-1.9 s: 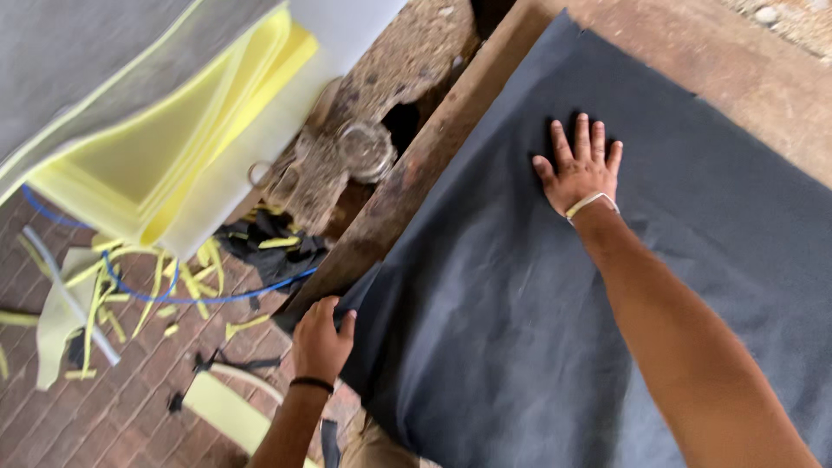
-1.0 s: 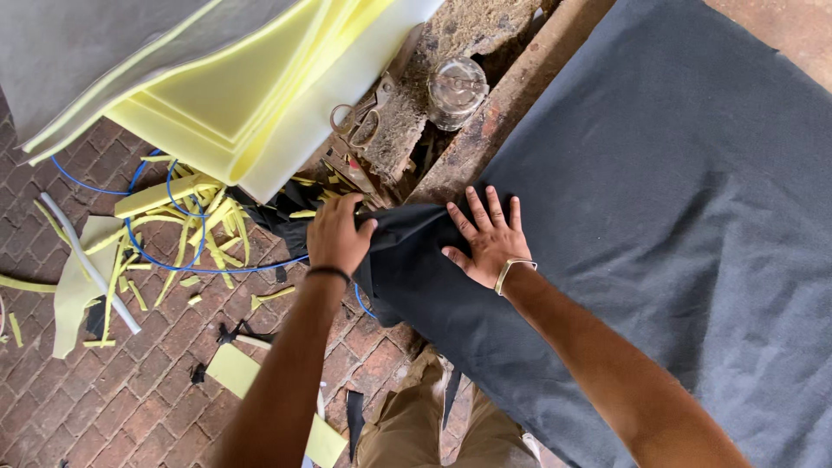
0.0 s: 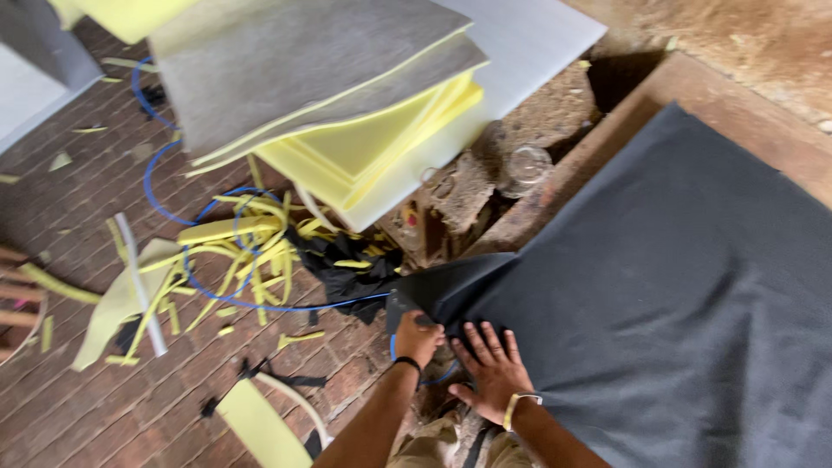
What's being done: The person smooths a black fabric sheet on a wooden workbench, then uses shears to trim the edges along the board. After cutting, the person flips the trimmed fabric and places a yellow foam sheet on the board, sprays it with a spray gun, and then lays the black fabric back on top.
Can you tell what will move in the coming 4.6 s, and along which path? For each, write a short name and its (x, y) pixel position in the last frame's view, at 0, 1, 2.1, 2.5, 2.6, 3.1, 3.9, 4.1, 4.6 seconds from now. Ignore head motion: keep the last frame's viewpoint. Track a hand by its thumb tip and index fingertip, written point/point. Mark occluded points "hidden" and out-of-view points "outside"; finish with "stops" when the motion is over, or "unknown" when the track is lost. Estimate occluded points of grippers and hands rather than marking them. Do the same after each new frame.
black fabric sheet: (715, 319) (754, 358) (812, 376) (772, 369) (772, 375) outside outside outside (814, 389)
left hand: (441, 327)/(428, 314) (715, 422)/(721, 370) (731, 445)/(741, 399) (729, 446)/(737, 399) (727, 448)/(735, 401) (732, 453)/(741, 406) (739, 457)/(746, 410) (738, 457)/(746, 409) (736, 460)/(757, 420)
right hand: (452, 387)/(458, 338) outside outside outside outside outside outside outside outside

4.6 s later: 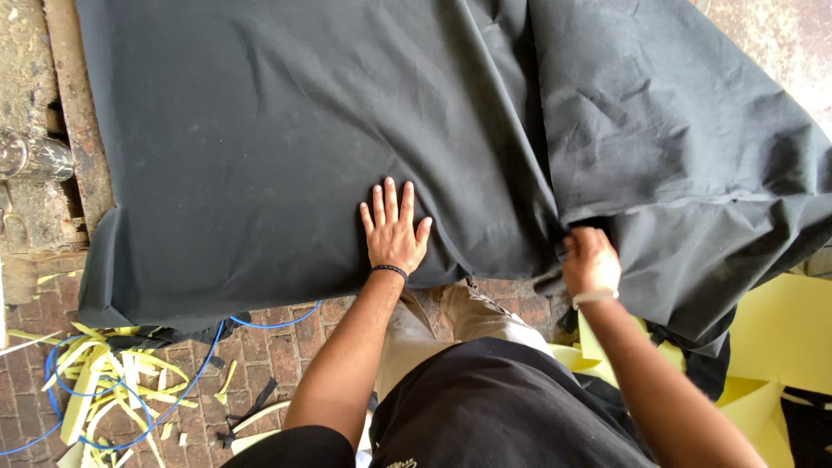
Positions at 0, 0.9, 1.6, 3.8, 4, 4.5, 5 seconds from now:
black fabric sheet: (410, 117) (420, 113) (401, 147) (386, 106) (387, 110) (393, 89) (393, 89)
left hand: (429, 219)/(407, 183) (499, 258)/(496, 211) (366, 150)/(330, 124) (363, 107)/(315, 86) (364, 94)/(322, 65) outside outside
right hand: (570, 239)/(578, 230) (572, 201)/(590, 199) (504, 42)/(503, 21) outside outside outside outside

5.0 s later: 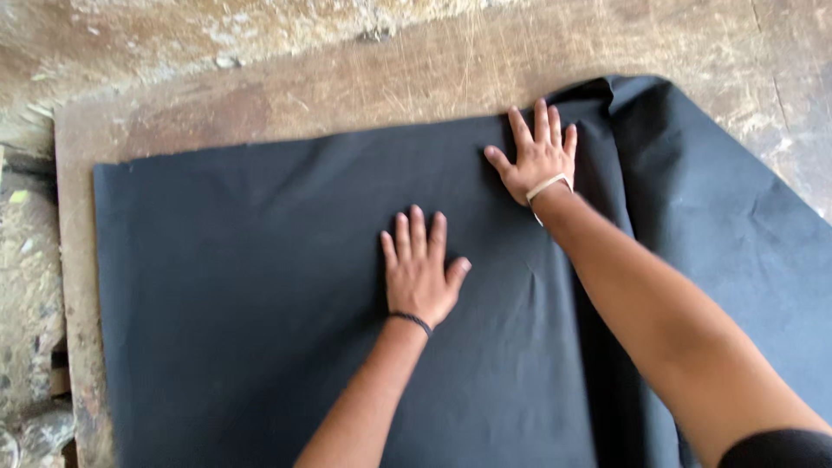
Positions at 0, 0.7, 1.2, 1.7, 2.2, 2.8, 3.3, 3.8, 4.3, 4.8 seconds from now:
left hand: (467, 261)/(442, 215) (401, 410)/(379, 366) (299, 242)/(278, 206) (210, 194)/(178, 165) (216, 240)/(180, 212) (446, 455)/(421, 400) outside/(342, 450) outside outside outside
right hand: (484, 151)/(512, 107) (440, 299)/(457, 253) (301, 257)/(308, 211) (285, 209)/(294, 167) (447, 170)/(498, 141) (511, 459)/(573, 428) outside/(534, 464) outside/(365, 460) (93, 366)/(109, 312) (90, 279)/(102, 237)

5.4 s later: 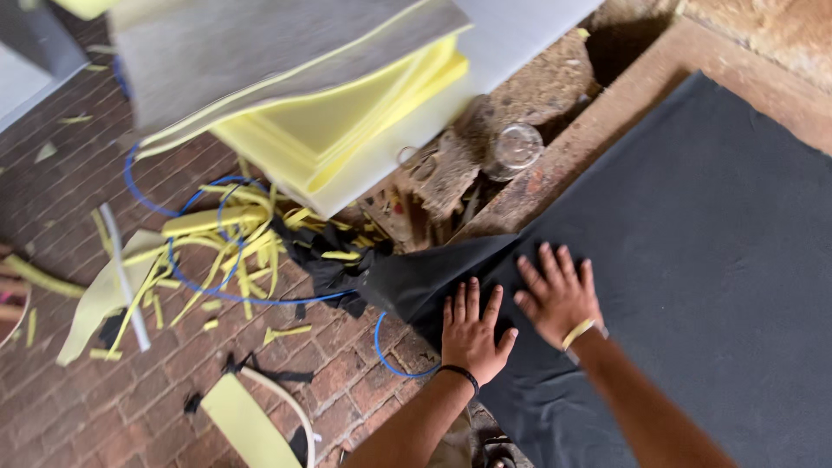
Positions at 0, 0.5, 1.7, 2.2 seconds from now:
black fabric sheet: (728, 312) (728, 312) (617, 308) (660, 305)
left hand: (514, 331)/(496, 285) (472, 466)/(456, 418) (321, 395)/(328, 387) (355, 384)/(359, 372)
right hand: (520, 295)/(526, 259) (511, 419)/(513, 369) (459, 401)/(480, 362) (424, 373)/(443, 367)

